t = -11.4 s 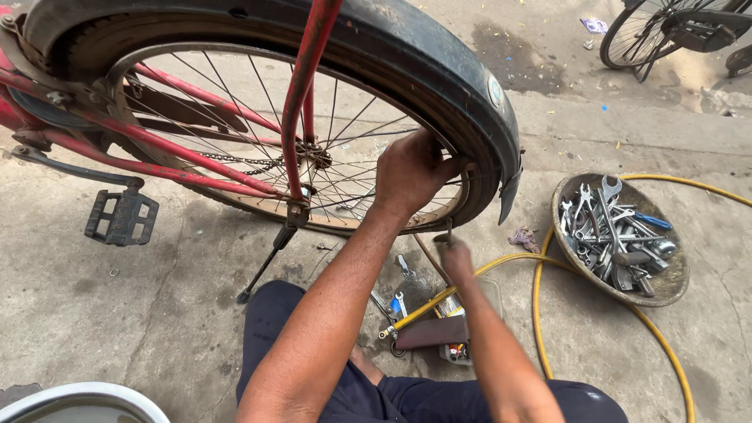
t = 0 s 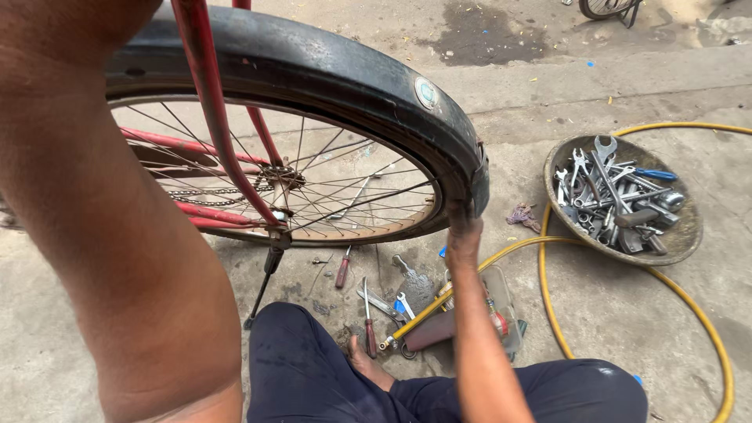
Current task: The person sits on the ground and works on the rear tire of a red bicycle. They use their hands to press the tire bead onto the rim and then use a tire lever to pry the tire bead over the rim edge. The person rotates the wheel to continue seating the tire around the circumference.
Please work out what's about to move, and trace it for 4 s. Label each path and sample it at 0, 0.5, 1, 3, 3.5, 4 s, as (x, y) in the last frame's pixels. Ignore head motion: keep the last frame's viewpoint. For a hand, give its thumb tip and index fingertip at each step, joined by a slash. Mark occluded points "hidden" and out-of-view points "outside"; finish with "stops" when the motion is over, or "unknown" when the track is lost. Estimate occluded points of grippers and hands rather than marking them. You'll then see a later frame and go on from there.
red bicycle's rear wheel with tire: (280, 182) (279, 181) (278, 182) (399, 198) stops
right hand: (451, 201)/(454, 181) (452, 201)/(457, 173) (450, 205)/(454, 175) (447, 381)/(445, 367) (441, 371)/(437, 361) (434, 377)/(430, 363)

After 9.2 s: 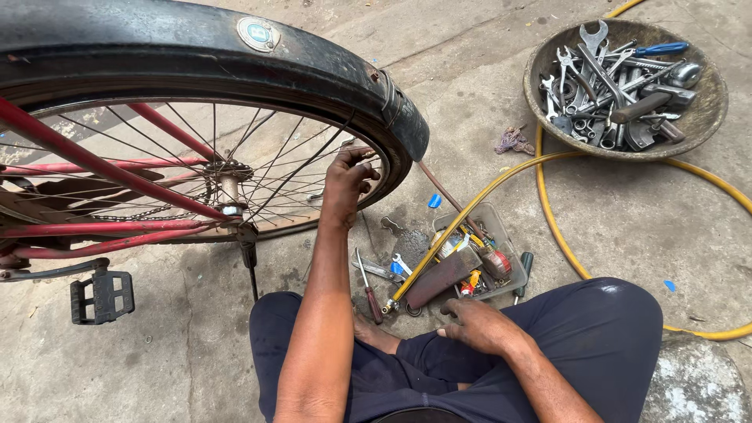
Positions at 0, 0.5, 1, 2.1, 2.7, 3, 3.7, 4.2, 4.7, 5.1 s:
left hand: (368, 167)/(362, 145) (359, 150)/(369, 155) (373, 157)/(369, 146) (371, 147)/(380, 155) (377, 149)/(379, 143) (378, 146)/(384, 145) (378, 144)/(386, 148) (381, 148)/(388, 149) (385, 151)/(393, 158) (384, 151)/(388, 150)
right hand: (441, 333)/(445, 310) (442, 333)/(446, 309) (442, 332)/(448, 310) (443, 331)/(448, 309) (446, 331)/(450, 307) (446, 331)/(450, 308) (447, 331)/(451, 308) (411, 163)/(421, 136) (405, 147)/(408, 140) (403, 146)/(407, 139)

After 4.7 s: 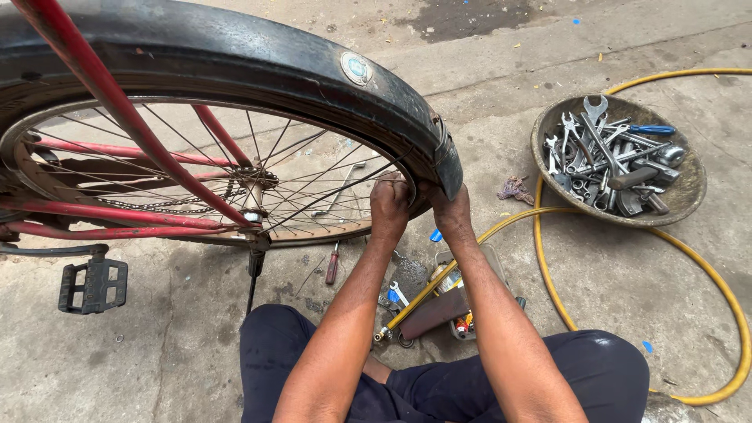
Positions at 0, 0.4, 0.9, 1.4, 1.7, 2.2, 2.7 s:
red bicycle's rear wheel with tire: (255, 188) (255, 188) (255, 188) (255, 191) (266, 188) (275, 187) (256, 186)

